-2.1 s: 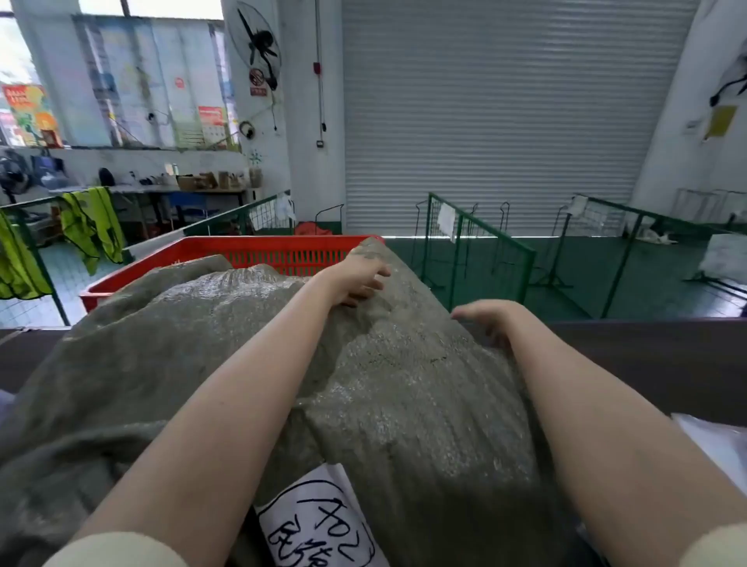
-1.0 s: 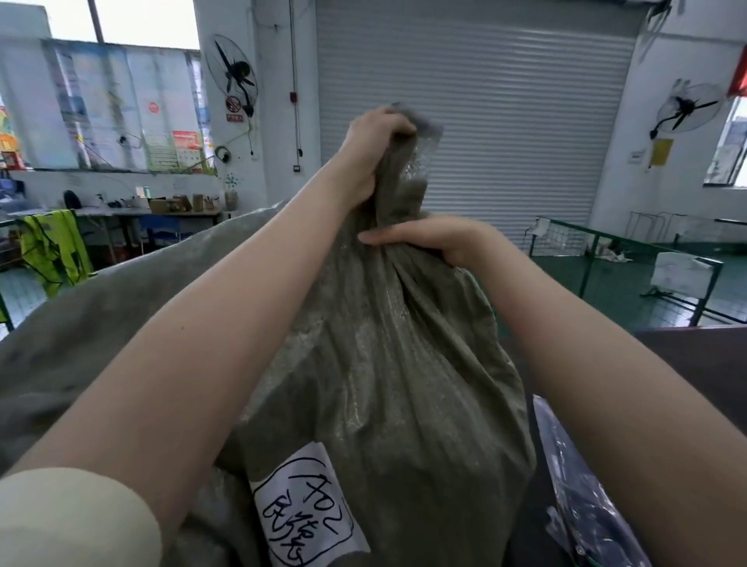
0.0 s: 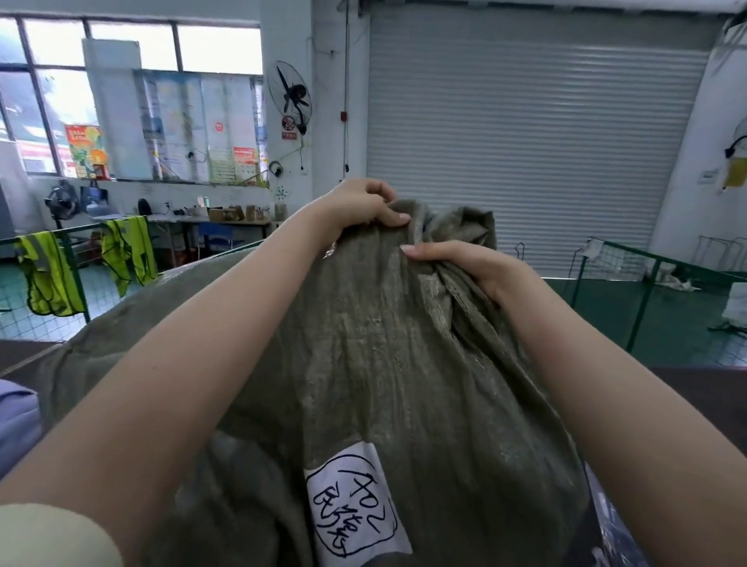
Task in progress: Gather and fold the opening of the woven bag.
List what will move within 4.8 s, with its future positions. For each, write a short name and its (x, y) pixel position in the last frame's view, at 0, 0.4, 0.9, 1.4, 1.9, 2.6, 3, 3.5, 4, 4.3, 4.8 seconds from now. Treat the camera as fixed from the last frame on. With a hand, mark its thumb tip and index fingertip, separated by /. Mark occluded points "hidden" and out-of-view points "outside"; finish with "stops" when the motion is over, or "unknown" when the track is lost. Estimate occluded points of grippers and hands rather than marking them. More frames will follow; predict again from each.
gray-green woven bag: (350, 380) (352, 379) (345, 381) (344, 377) (340, 387) (351, 376) (339, 386) (347, 377) (346, 381) (338, 399) (360, 408)
left hand: (408, 223)/(400, 209) (384, 171)/(388, 181) (371, 247)/(362, 256) (406, 201)/(417, 186) (358, 229)/(333, 249) (408, 194)/(425, 182) (344, 218)/(318, 253) (355, 203)/(355, 193) (383, 229)/(368, 219) (351, 317)/(331, 310) (351, 306)/(359, 299)
right hand: (402, 253)/(394, 270) (412, 264)/(400, 259) (385, 260)/(376, 249) (355, 247)/(341, 249) (370, 262)/(357, 259) (343, 251)/(339, 247) (369, 274)/(356, 276) (351, 260)/(339, 270) (351, 270)/(336, 270) (343, 271)/(327, 275) (314, 271)/(319, 283)

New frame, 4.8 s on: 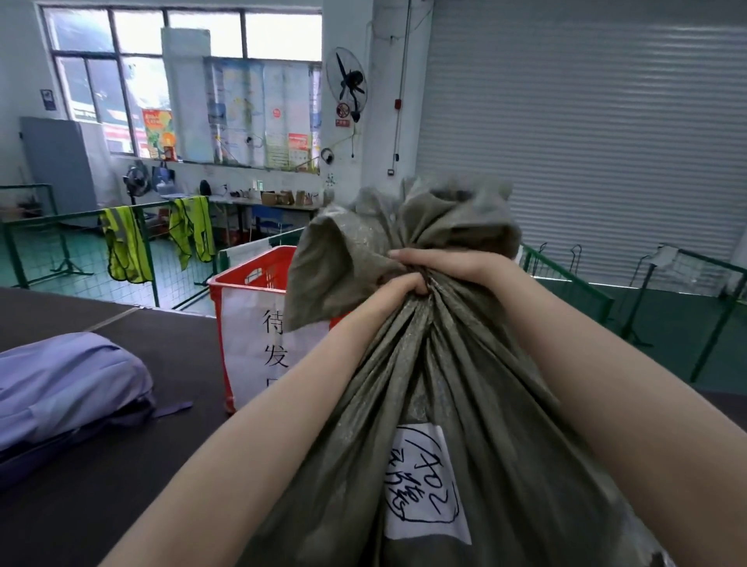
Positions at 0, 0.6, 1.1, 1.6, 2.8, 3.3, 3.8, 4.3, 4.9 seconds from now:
gray-green woven bag: (426, 397) (416, 408) (402, 419) (357, 397) (276, 458) (300, 496) (279, 486) (264, 491) (293, 482)
left hand: (424, 295)/(430, 289) (424, 271)/(449, 284) (415, 259)/(424, 272) (420, 251)/(415, 269) (457, 481)/(455, 496) outside outside outside/(438, 505) outside
right hand: (390, 257)/(391, 270) (431, 286)/(433, 281) (474, 355)/(476, 321) (408, 367)/(415, 384) (472, 527)/(450, 518) (588, 501)/(601, 506) (497, 470)/(547, 441) (576, 545)/(599, 560) (553, 542)/(530, 485)

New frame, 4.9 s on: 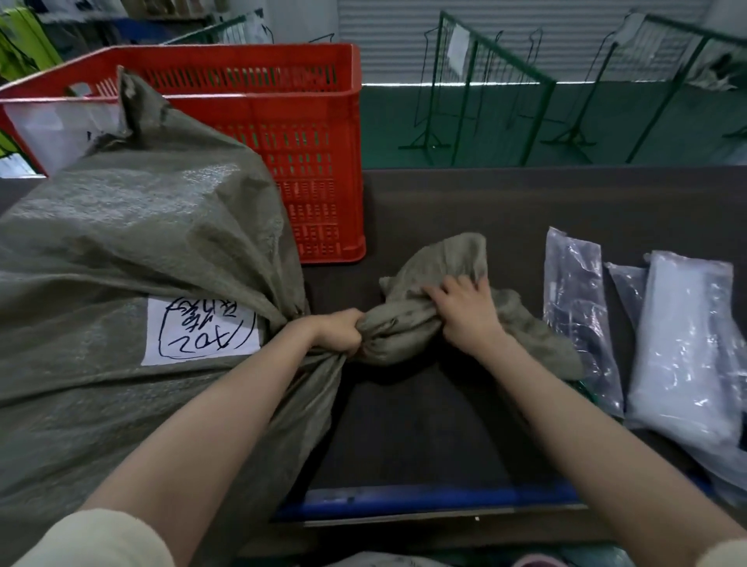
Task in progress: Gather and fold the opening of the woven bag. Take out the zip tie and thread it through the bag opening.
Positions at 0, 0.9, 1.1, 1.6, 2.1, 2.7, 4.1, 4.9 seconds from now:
gray-green woven bag: (158, 316) (261, 300) (337, 333) (337, 333) (337, 333) (337, 333) (337, 333) (205, 304)
green-handled scissors: (581, 390) (581, 390) (558, 380) (558, 375) (521, 380) (519, 388) stops
black zip tie: hidden hidden hidden hidden hidden hidden (564, 370) (438, 388)
left hand: (351, 353)/(376, 354) (438, 386)/(488, 313) (514, 387)/(524, 359) (525, 346)/(519, 346) (519, 360)/(502, 337) (565, 367)/(564, 371) (529, 410)/(532, 409) (400, 398)/(420, 294)
right hand: (444, 316)/(428, 275) (513, 344)/(515, 308) (543, 375)/(576, 367) (536, 388)/(553, 386) (527, 372)/(533, 373) (590, 400)/(580, 384) (579, 367)/(570, 394) (454, 370)/(451, 370)

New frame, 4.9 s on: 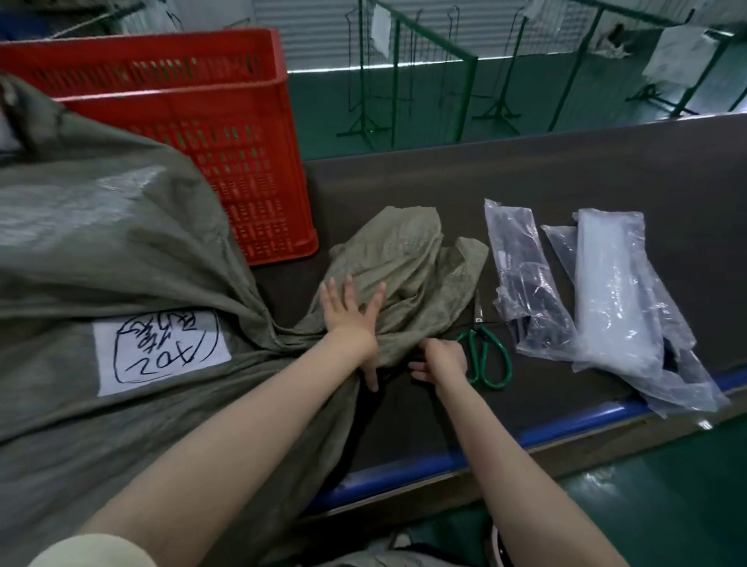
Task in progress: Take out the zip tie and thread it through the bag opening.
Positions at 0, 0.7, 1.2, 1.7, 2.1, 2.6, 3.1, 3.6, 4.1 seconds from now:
gray-green woven bag: (152, 321) (129, 314) (80, 330) (54, 327) stops
black zip tie: (409, 365) (401, 365) (358, 372) (347, 368) (258, 233) (333, 244) (331, 318) (332, 323) (344, 318)
left hand: (374, 381)/(379, 277) (345, 288)/(326, 285) (363, 283)/(341, 278) (327, 272)/(320, 279) (287, 263)/(297, 248) (339, 295)/(340, 276) (297, 275)/(308, 276) (319, 332)/(340, 330) (337, 307)/(315, 320)
right hand: (421, 346)/(418, 346) (398, 374)/(393, 373) (344, 341)/(333, 347) (348, 357)/(339, 350) (355, 349)/(347, 345) (322, 350)/(314, 340) (343, 320)/(340, 326) (354, 322)/(351, 312) (354, 325)/(352, 318)

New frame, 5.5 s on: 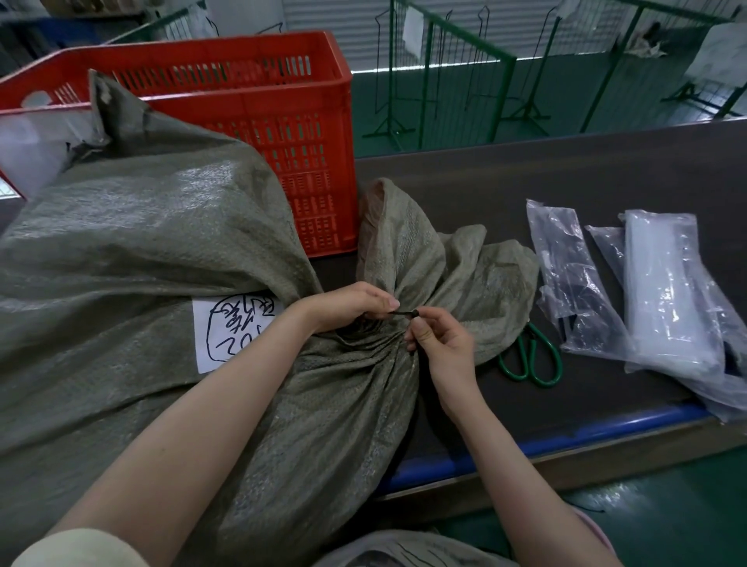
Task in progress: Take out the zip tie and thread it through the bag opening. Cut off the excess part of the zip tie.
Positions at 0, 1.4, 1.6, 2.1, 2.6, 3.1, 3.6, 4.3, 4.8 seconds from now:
gray-green woven bag: (181, 304) (181, 304) (181, 304) (181, 304) (181, 304) (181, 304) (218, 297) (239, 301) (202, 295)
green-handled scissors: (530, 350) (530, 350) (530, 350) (530, 350) (530, 350) (530, 350) (540, 345) (515, 368) (499, 345)
black zip tie: (404, 313) (390, 334) (384, 328) (389, 343) (380, 338) (377, 339) (449, 389) (449, 389) (376, 334)
left hand: (403, 308)/(387, 322) (380, 340)/(381, 327) (371, 345)/(371, 334) (372, 346)/(376, 336) (362, 344)/(366, 334) (364, 343)/(368, 334) (402, 360)/(416, 355) (393, 349)/(399, 318) (379, 303)/(368, 306)
right hand: (412, 320)/(412, 312) (407, 313)/(418, 340) (417, 300)/(430, 334) (372, 329)/(387, 354) (389, 337)/(402, 353) (390, 336)/(404, 352) (502, 355)/(511, 343) (506, 381)/(522, 388) (489, 370)/(481, 352)

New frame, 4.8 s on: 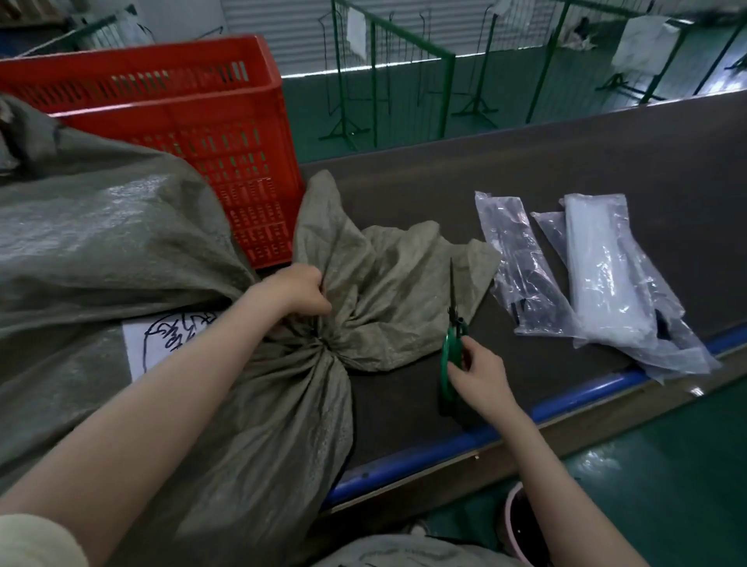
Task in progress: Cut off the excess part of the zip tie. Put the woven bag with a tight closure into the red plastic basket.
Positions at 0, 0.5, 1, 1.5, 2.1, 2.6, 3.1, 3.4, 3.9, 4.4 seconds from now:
gray-green woven bag: (152, 316) (152, 316) (152, 316) (152, 316) (152, 316) (152, 316) (242, 302) (139, 329) (75, 353) (78, 320)
green-handled scissors: (454, 337) (388, 331) (377, 321) (381, 325) (485, 324) (512, 344) (515, 347) (515, 347) (515, 347) hidden
black zip tie: (322, 340) (303, 323) (316, 322) (327, 341) stops
black zip tie tail piece: hidden hidden hidden (297, 232) (439, 254) (459, 297) (478, 339) (478, 339) hidden hidden
left hand: (334, 307)/(324, 311) (310, 305)/(302, 312) (319, 303)/(313, 309) (316, 288)/(313, 294) (449, 318)/(442, 322) (477, 369)/(474, 373) (439, 299)/(428, 294) (345, 267)/(346, 272) (269, 291)/(259, 286) (6, 77)/outside
right hand: (448, 362)/(438, 345) (381, 368)/(389, 336) (368, 347)/(384, 315) (375, 332)/(382, 309) (479, 325)/(492, 338) (510, 356)/(519, 357) (457, 332)/(453, 323) (309, 363)/(332, 345) (297, 314)/(312, 305) (133, 116)/(189, 122)

